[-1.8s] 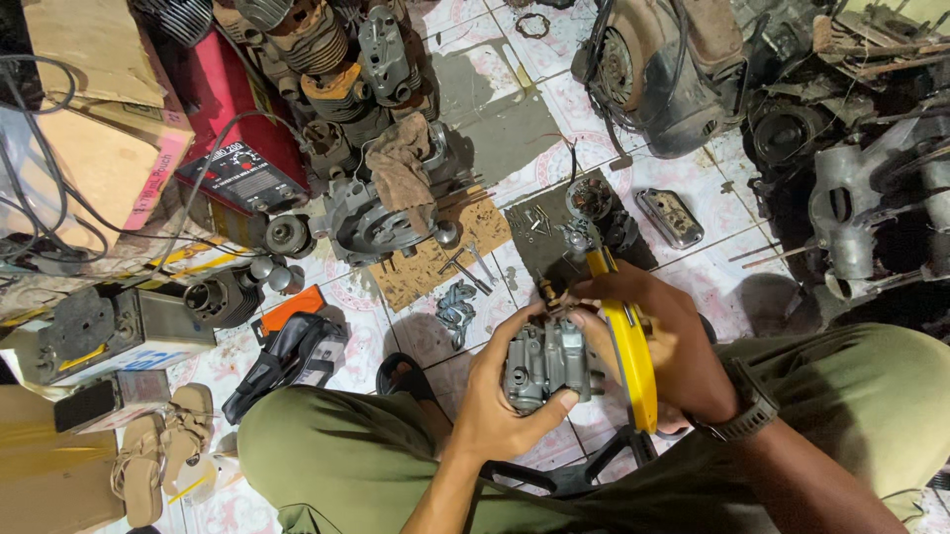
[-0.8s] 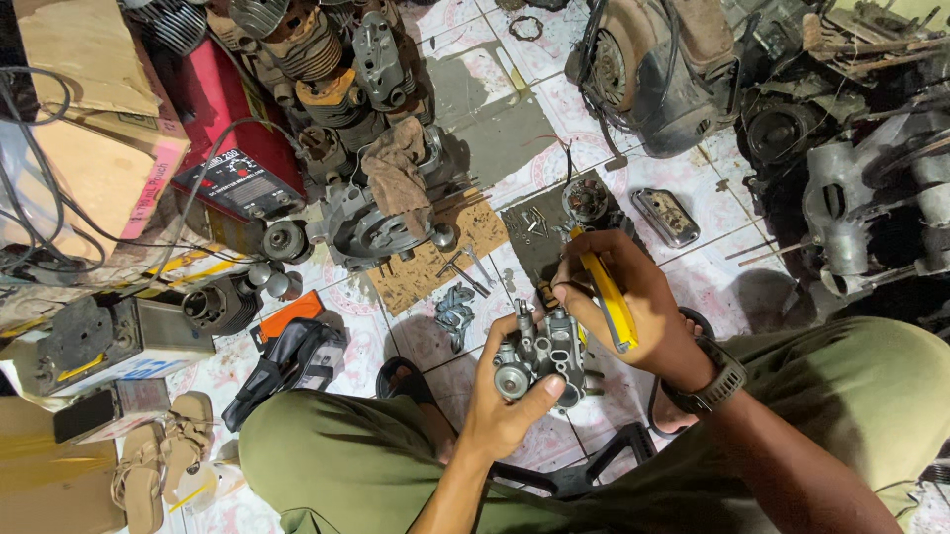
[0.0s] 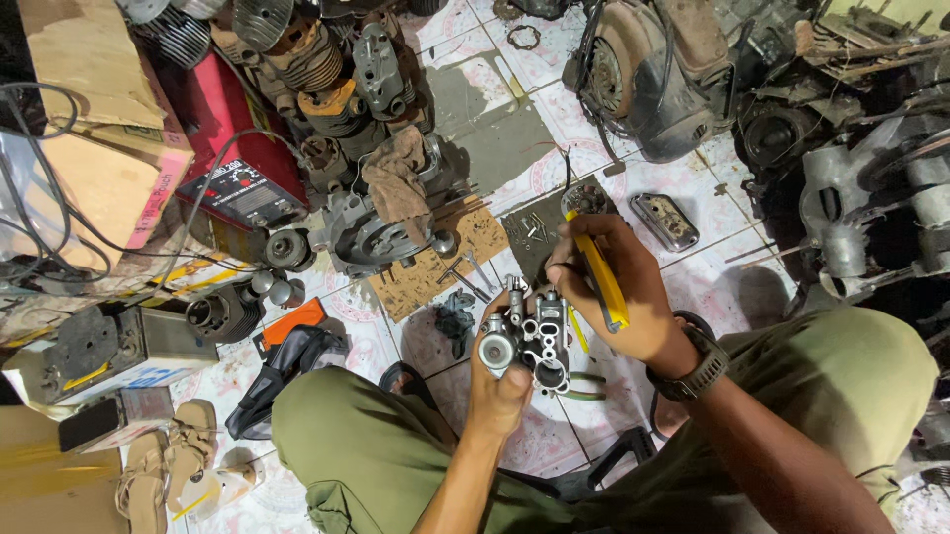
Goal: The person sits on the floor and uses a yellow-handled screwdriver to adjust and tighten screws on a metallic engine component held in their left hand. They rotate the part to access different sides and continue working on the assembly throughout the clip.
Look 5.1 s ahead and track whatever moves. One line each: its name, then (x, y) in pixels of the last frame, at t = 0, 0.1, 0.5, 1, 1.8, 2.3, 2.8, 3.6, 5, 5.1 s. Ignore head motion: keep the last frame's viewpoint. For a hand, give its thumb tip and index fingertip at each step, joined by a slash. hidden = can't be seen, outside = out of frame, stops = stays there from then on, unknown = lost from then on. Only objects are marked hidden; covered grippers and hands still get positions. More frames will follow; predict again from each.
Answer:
yellow utility knife: (598, 277) (600, 271) (613, 259) (622, 269) (601, 271) (607, 274) (619, 256) (607, 291) (647, 252) (688, 216)
left hand: (516, 375)/(517, 290) (514, 360)/(522, 282) (479, 341)/(528, 295) (485, 333)/(525, 287) (485, 325)/(520, 292) (480, 325)/(531, 299) (486, 325)/(542, 296) (476, 327)/(525, 300) (471, 330)/(530, 286) (465, 328)/(523, 284)
right hand: (552, 270)/(561, 231) (553, 267)/(562, 229) (564, 268)/(573, 228) (555, 278)/(563, 237) (547, 282)/(554, 244) (550, 279)/(557, 245) (558, 261)/(572, 233) (550, 280)/(562, 246) (597, 238)/(591, 213) (651, 189)/(625, 181)

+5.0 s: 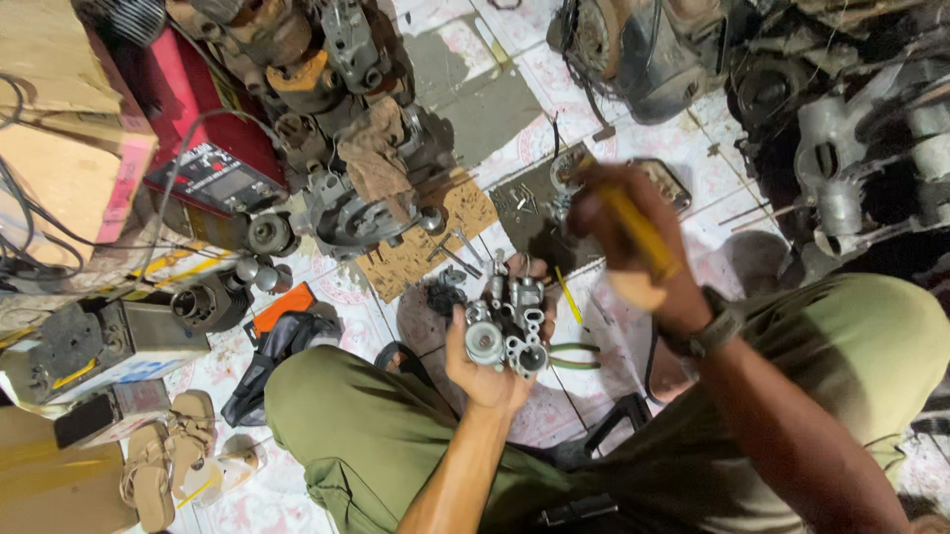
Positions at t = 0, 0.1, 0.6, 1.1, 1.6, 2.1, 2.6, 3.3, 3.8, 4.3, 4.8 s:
silver metal carburetor body: (506, 326) (498, 322) (492, 321) (492, 316) (497, 321) (493, 312) (505, 318) (514, 309) (514, 310) (509, 312) (504, 312)
yellow utility knife: hidden hidden (658, 203) (621, 229) (620, 228) (586, 247) stops
thin metal pin: hidden hidden hidden hidden (585, 232) hidden hidden (542, 260) (539, 257) (532, 258) (525, 255)
left hand: (456, 310)/(516, 261) (449, 308)/(508, 259) (444, 310)/(498, 261) (443, 309)/(505, 256) (450, 316)/(511, 262) (444, 306)/(514, 254) (461, 309)/(529, 267) (467, 303)/(529, 268) (463, 298)/(505, 270) (458, 307)/(502, 276) (450, 306)/(497, 273)
right hand: (583, 207)/(576, 181) (639, 151)/(612, 144) (629, 199)/(634, 208) (603, 244)/(623, 232) (603, 243)/(627, 235) (602, 215)/(606, 209) (544, 235)/(539, 239) (545, 242)/(546, 240) (547, 237)/(545, 235) (538, 239)/(533, 239) (526, 237)/(524, 239)

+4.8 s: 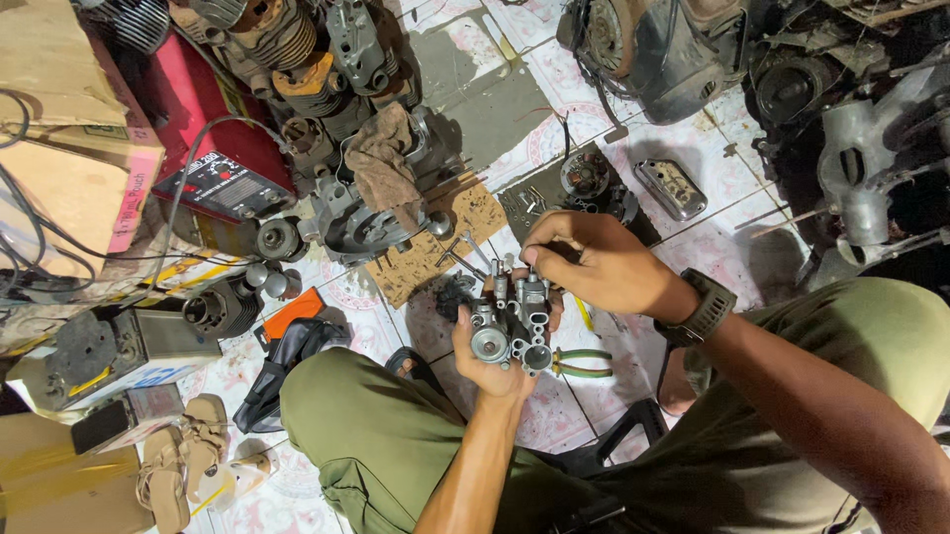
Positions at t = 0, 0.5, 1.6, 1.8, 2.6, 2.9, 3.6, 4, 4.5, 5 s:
silver metal carburetor body: (512, 323) (507, 319) (510, 318) (509, 321) (513, 321) (512, 315) (518, 313) (522, 314) (515, 331) (502, 343)
thin metal pin: (533, 268) (520, 258) (518, 266) (520, 267) (529, 266) (532, 263) (543, 261) (547, 261) (537, 279) (524, 288)
left hand: (457, 318)/(505, 284) (459, 308)/(493, 283) (461, 311)/(488, 268) (459, 313)/(509, 260) (461, 313)/(501, 281) (465, 305)/(507, 276) (471, 299)/(511, 275) (475, 298)/(517, 276) (467, 315)/(511, 290) (456, 325)/(489, 306)
right hand: (534, 250)/(532, 252) (529, 234)/(522, 218) (525, 253)/(523, 235) (530, 254)/(523, 243) (536, 248)/(527, 242) (539, 247)/(531, 240) (547, 242)/(540, 239) (555, 244)/(547, 236) (544, 264)/(539, 256) (523, 278)/(524, 272)

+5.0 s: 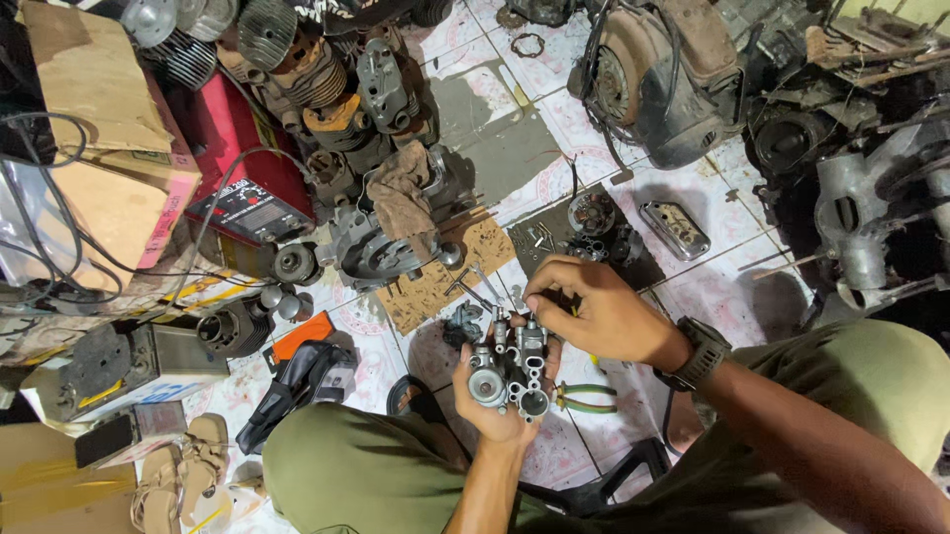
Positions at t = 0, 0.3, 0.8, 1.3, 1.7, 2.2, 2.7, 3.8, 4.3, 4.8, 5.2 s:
silver metal carburetor body: (509, 368) (511, 369) (525, 349) (552, 335) (543, 336) (543, 339) (542, 336) (531, 336) stops
thin metal pin: (533, 314) (535, 315) (555, 302) (585, 286) (579, 286) (575, 287) (571, 281) (557, 289) stops
left hand: (465, 349)/(498, 332) (466, 349)/(505, 331) (485, 335)/(536, 316) (508, 316)/(550, 295) (500, 322)/(544, 302) (498, 326)/(541, 304) (496, 316)/(535, 300) (486, 312)/(531, 296) stops
right hand: (532, 305)/(533, 299) (535, 305)/(535, 302) (560, 286)/(558, 293) (589, 267)/(588, 281) (579, 266)/(577, 281) (577, 267)/(575, 278) (578, 254)/(577, 273) (563, 271)/(561, 276) (563, 268)/(559, 279) (564, 259)/(563, 266) (569, 253)/(565, 265)

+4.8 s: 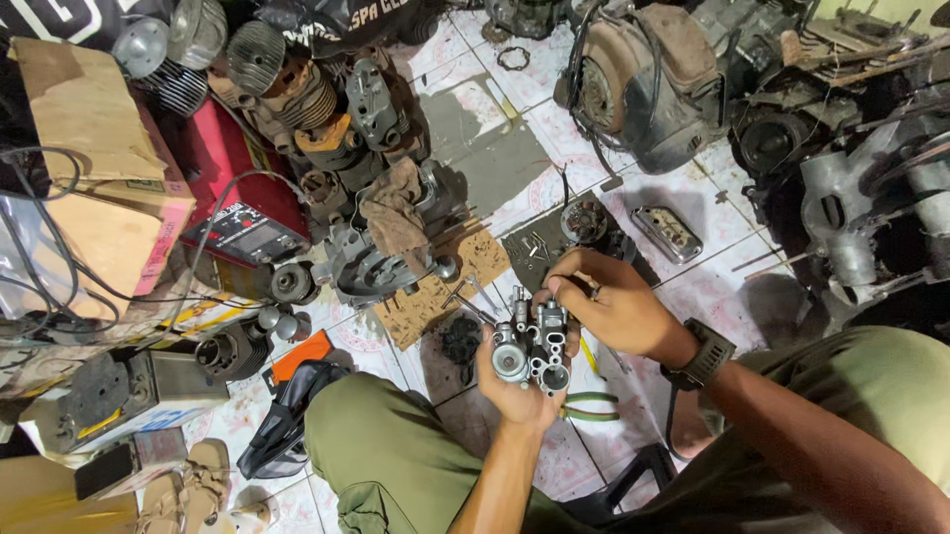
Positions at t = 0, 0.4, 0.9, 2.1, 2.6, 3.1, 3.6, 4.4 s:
right hand: (555, 270)/(554, 277) (559, 264)/(556, 276) (551, 273)/(548, 289) (547, 260)/(544, 272) (545, 259)/(540, 268) (539, 280)/(536, 291) (538, 283)/(537, 289) (546, 252)/(541, 266)

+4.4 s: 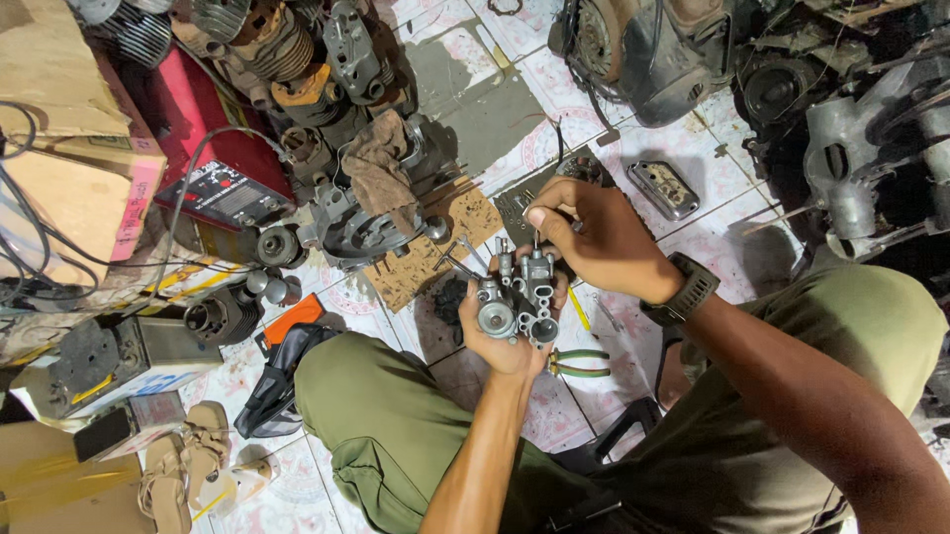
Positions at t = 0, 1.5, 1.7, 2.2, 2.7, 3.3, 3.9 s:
silver metal carburetor body: (518, 297) (497, 292) (493, 292) (481, 286) (477, 289) (479, 296) (482, 289)
left hand: (467, 286)/(520, 251) (448, 289)/(492, 245) (445, 286)/(475, 253) (438, 293)/(456, 253) (418, 291)/(447, 247) (426, 295)/(445, 244) (422, 291)/(458, 245)
right hand: (536, 204)/(531, 220) (537, 295)/(550, 245) (518, 349)/(518, 312) (512, 323)/(514, 302) (525, 323)/(530, 317) (535, 328)/(527, 309) (534, 325)/(522, 324)

